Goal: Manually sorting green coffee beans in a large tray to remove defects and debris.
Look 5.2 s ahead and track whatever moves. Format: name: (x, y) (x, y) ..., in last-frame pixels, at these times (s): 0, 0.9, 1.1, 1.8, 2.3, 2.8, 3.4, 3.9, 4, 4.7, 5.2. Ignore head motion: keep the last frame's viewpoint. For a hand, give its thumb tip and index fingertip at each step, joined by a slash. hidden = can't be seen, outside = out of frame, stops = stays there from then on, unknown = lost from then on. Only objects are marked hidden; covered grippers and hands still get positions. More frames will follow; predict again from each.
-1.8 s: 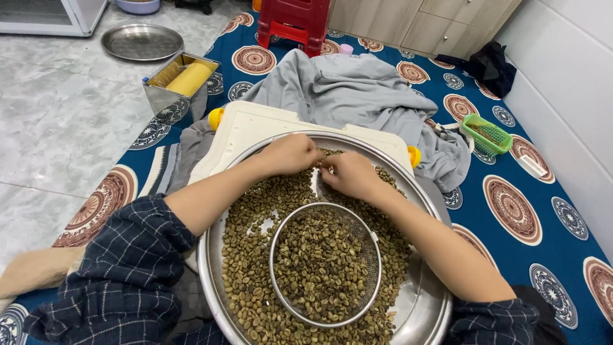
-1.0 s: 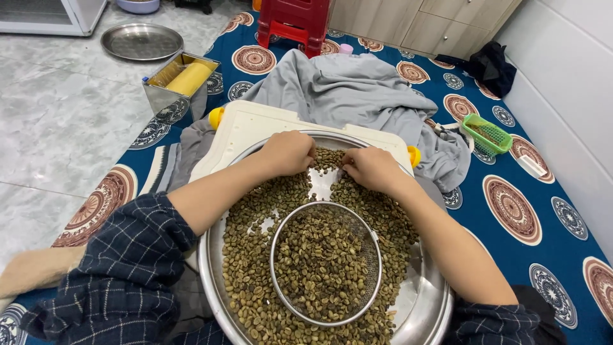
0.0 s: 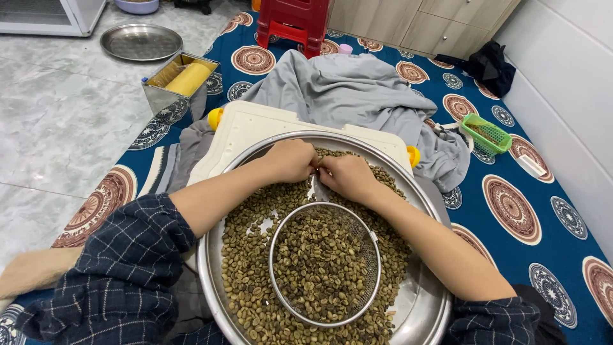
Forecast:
left hand: (310, 170)/(312, 170) (307, 139)/(308, 141) (316, 159)/(316, 171) (316, 165)/(315, 166) (318, 167)/(317, 166) (310, 144)/(315, 148) (313, 156)/(312, 159) (317, 177)/(326, 180) (322, 175)/(329, 177) (323, 160)/(321, 160) (311, 138)/(309, 143)
right hand: (321, 170)/(325, 168) (331, 159)/(329, 165) (332, 175)/(329, 169) (327, 168)/(324, 164) (329, 169)/(328, 169) (342, 159)/(339, 163) (326, 171)/(330, 168) (358, 147)/(351, 143) (358, 147)/(349, 143) (355, 144)/(350, 141) (349, 140)/(338, 136)

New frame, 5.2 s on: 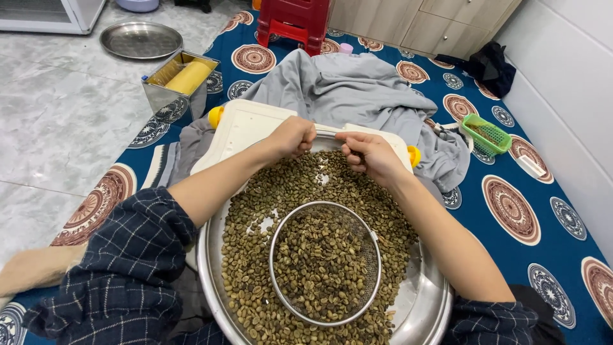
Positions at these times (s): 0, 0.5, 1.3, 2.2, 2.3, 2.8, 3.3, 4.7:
left hand: (310, 136)/(308, 141) (312, 144)/(318, 154) (313, 162)/(315, 161) (310, 135)/(306, 137) (307, 135)/(309, 137) (313, 154)/(312, 155) (320, 149)/(315, 151) (308, 158)/(303, 160)
right hand: (348, 138)/(337, 134) (323, 163)/(317, 159) (344, 151)/(334, 155) (327, 173)/(322, 169) (326, 173)/(326, 170) (349, 151)/(339, 150) (333, 163)/(326, 162) (326, 167)/(320, 163)

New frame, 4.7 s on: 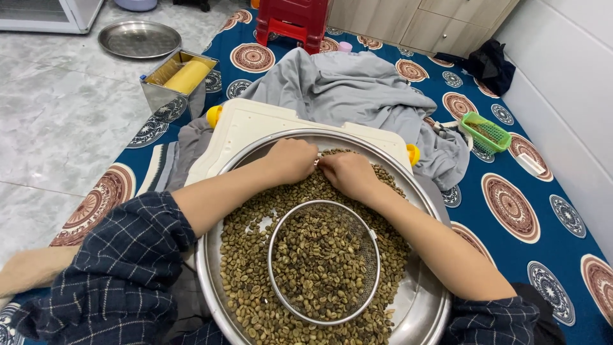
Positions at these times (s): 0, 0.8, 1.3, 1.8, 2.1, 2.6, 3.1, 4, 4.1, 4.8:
left hand: (309, 158)/(303, 160) (310, 143)/(314, 154) (303, 165)/(306, 166) (309, 164)/(306, 168) (317, 151)/(312, 154) (317, 149)/(318, 149) (310, 159)/(304, 159) (311, 153)/(318, 155) (311, 152)/(319, 153) (311, 159)/(313, 159)
right hand: (327, 167)/(321, 163) (310, 182)/(305, 176) (327, 170)/(322, 168) (327, 169)/(320, 165) (325, 161)/(319, 158) (330, 140)/(331, 155) (341, 142)/(340, 149) (349, 139)/(348, 143) (357, 141)/(351, 142) (330, 160)/(324, 155)

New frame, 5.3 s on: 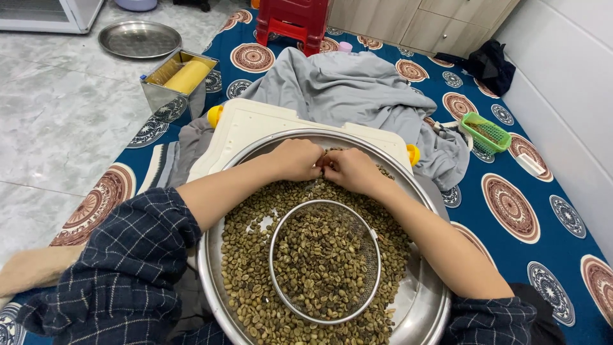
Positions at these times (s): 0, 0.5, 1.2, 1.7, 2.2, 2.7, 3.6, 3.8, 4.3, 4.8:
small handful of green coffee beans: hidden (356, 150) hidden hidden hidden hidden hidden hidden hidden (346, 166)
left hand: (316, 169)/(315, 167) (316, 165)/(317, 165) (311, 122)/(294, 128) (306, 157)/(306, 156) (311, 156)/(305, 157) (302, 130)/(296, 149) (311, 140)/(310, 153) (309, 145)/(308, 159) (310, 145)/(312, 161) (322, 153)/(327, 157)
right hand: (326, 169)/(324, 165) (355, 138)/(350, 141) (359, 143)/(357, 137) (344, 156)/(335, 158) (345, 156)/(334, 153) (358, 158)/(367, 163) (346, 165)/(346, 162) (341, 171)/(341, 166) (327, 158)/(325, 171) (345, 137)/(330, 160)

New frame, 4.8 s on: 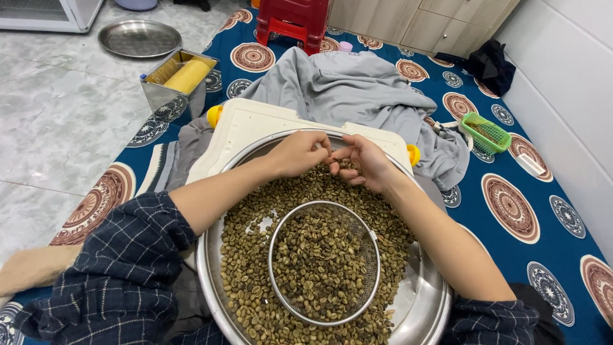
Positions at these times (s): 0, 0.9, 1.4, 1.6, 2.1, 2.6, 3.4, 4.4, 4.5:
left hand: (322, 152)/(327, 156) (318, 105)/(304, 141) (358, 159)/(335, 196) (360, 195)/(359, 218) (322, 234)/(363, 212) (287, 165)/(304, 157) (324, 142)/(328, 143) (324, 176)/(323, 170) (317, 168)/(318, 165)
right hand: (346, 136)/(331, 159) (336, 162)/(354, 197) (347, 241)/(309, 223) (367, 296)/(317, 271) (405, 234)/(410, 187) (349, 194)/(351, 166) (339, 176)/(337, 167) (356, 133)/(335, 147) (355, 133)/(334, 148)

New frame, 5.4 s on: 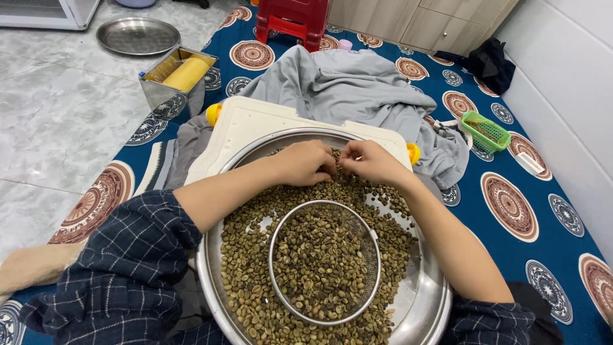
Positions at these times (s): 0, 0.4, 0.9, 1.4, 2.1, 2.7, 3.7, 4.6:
left hand: (327, 177)/(328, 175) (319, 170)/(318, 165) (322, 139)/(321, 139) (316, 141)/(325, 153) (321, 167)/(321, 165) (312, 129)/(313, 133) (324, 161)/(320, 157) (316, 167)/(320, 159)
right hand: (342, 164)/(343, 164) (336, 179)/(335, 178) (354, 146)/(347, 152) (333, 163)/(330, 159) (347, 163)/(335, 170) (333, 164)/(333, 163) (336, 161)/(341, 165) (325, 181)/(335, 183)

